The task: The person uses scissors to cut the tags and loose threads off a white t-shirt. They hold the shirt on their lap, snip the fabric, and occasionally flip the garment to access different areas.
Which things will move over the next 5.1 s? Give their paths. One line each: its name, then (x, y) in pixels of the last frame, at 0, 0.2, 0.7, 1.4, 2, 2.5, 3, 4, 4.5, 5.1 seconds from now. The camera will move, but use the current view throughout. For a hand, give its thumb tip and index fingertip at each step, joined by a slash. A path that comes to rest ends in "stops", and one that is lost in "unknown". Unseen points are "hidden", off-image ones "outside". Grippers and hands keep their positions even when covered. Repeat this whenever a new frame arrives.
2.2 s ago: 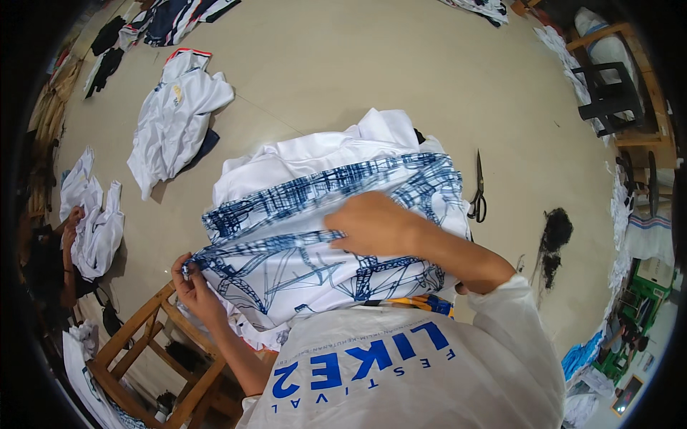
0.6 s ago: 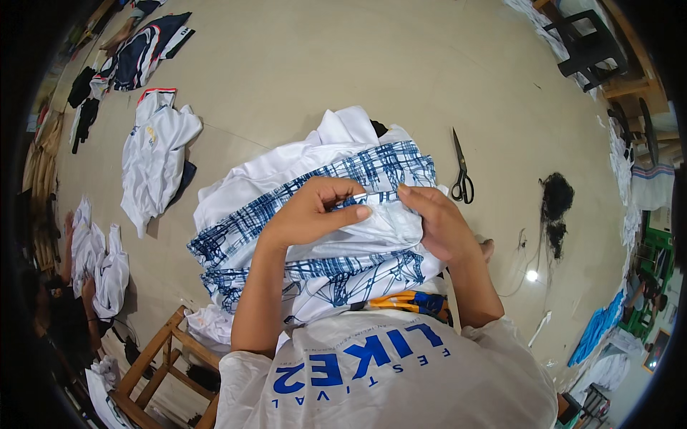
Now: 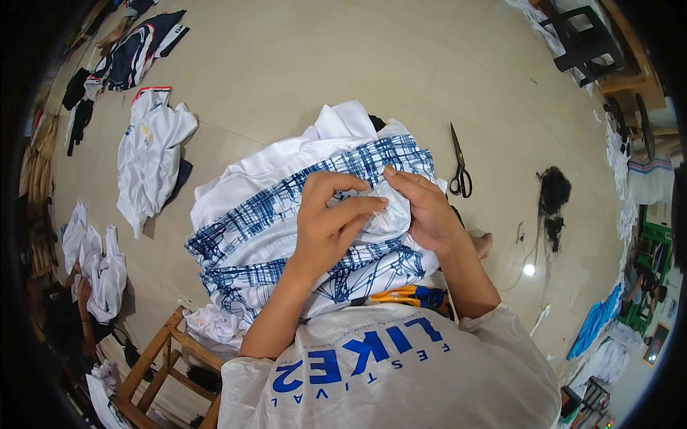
large black scissors: (459, 164) (459, 164) (459, 164) (459, 164) (460, 162) (461, 170) (396, 261) (385, 260) (385, 260) (420, 252)
small white fabric tag: hidden (344, 190) (330, 181) (331, 179) (332, 177) (340, 192) (347, 184) (351, 184) (352, 188) (330, 181)
left hand: (367, 207)/(377, 196) (346, 188)/(349, 183) (302, 162)/(313, 159) (341, 177)/(340, 182) (327, 175)/(329, 179) (337, 191)/(336, 193) (335, 183)/(337, 184) (342, 191)/(340, 194) (347, 195)/(345, 197) (322, 184)/(323, 186)
right hand: (395, 166)/(378, 175) (395, 165)/(378, 175) (383, 168)/(369, 178) (443, 148)/(439, 151) (454, 184)/(465, 179) (460, 182)/(461, 182) (405, 304)/(410, 300) (388, 295)/(395, 302) (384, 295)/(394, 305) (422, 300)/(426, 294)

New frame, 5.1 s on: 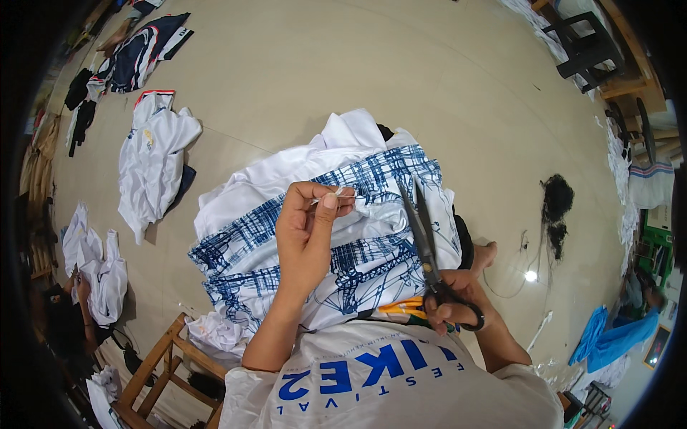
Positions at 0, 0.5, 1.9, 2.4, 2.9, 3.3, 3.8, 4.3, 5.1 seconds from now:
large black scissors: (428, 263) (414, 167) (421, 274) (406, 284) (407, 283) (408, 283) (407, 284) (404, 282) (404, 278)
small white fabric tag: (340, 192) (353, 198) (332, 228) (324, 221) (319, 219) (316, 214) (327, 211) (328, 203) (330, 211)
left hand: (332, 195)/(333, 197) (345, 199)/(346, 197) (321, 228)/(329, 232) (314, 226)/(322, 221) (311, 222)/(321, 219) (307, 217)/(322, 215) (314, 216)/(326, 212) (340, 207)/(340, 207) (342, 208)/(348, 208)
right hand: (431, 311)/(435, 305) (387, 220)/(409, 195) (440, 310)/(427, 310) (428, 321)/(423, 319) (430, 320)/(425, 319) (429, 317)/(426, 320) (428, 317)/(422, 320) (424, 316)/(417, 316) (419, 312)/(418, 313)

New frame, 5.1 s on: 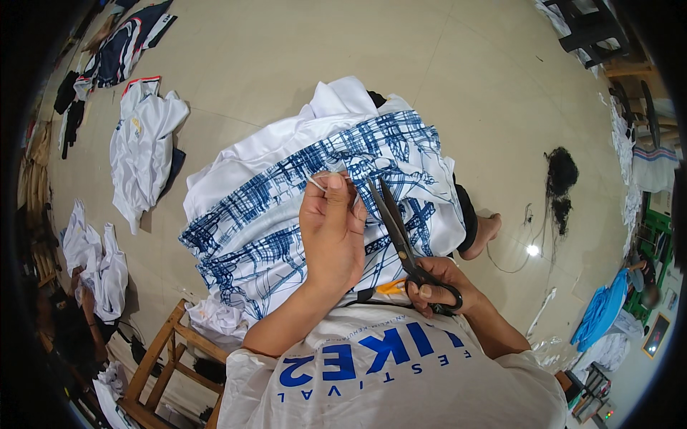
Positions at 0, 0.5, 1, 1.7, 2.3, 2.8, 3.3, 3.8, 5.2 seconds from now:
large black scissors: (403, 253) (399, 251) (404, 255) (407, 253) (405, 252) (406, 252) (405, 252) (412, 252) (436, 149)
small white fabric tag: (318, 183) (321, 184) (317, 180) (322, 178) (342, 190) (342, 191) (343, 194) (340, 197) hidden
left hand: (331, 179)/(337, 179) (333, 181)/(343, 180) (328, 179)/(339, 172) (356, 177)/(349, 160) (360, 171)/(364, 171) (364, 173)/(362, 161) (362, 173)/(367, 174) (354, 175)/(361, 177) (376, 148)/(370, 144)
right hand: (418, 290)/(418, 291) (413, 288)/(413, 289) (414, 294)/(419, 293) (416, 292)/(420, 292) (415, 291)/(421, 292) (415, 290)/(420, 291) (414, 290)/(420, 290) (416, 289)/(422, 290) (417, 183)/(421, 191)

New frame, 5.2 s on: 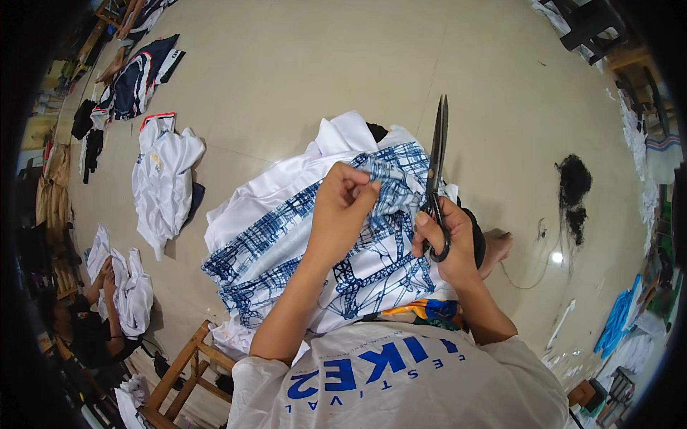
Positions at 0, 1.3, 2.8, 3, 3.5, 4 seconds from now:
white t-shirt with blue print: (338, 238) (317, 255) (314, 266) (317, 271) (321, 263) (319, 264)
large black scissors: (434, 180) (445, 175) (410, 88) (276, 142) (204, 241) (203, 254)
left hand: (376, 184)/(370, 180) (200, 282)/(184, 279) (239, 285)/(249, 296) (216, 266)/(223, 274) (217, 286)/(212, 280) (216, 297)/(209, 282)
right hand: (416, 215)/(421, 222) (413, 205)/(437, 190) (399, 147)/(411, 144) (289, 191)/(306, 182) (226, 265)/(229, 237) (231, 280)/(236, 268)

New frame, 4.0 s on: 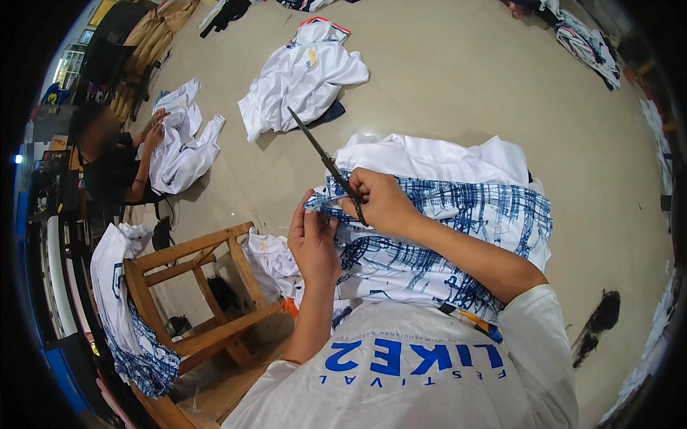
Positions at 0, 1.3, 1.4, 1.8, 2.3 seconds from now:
large black scissors: (331, 164) (382, 123) (392, 127) (375, 256) (368, 260)
left hand: (311, 210)/(311, 193) (330, 211)/(333, 216) (327, 211)/(330, 216) (322, 204)/(325, 209) (323, 206)/(325, 211)
right hand: (341, 205)/(354, 198) (372, 167)/(393, 168) (375, 176)/(396, 178) (386, 297)/(400, 307) (378, 294)/(390, 306)

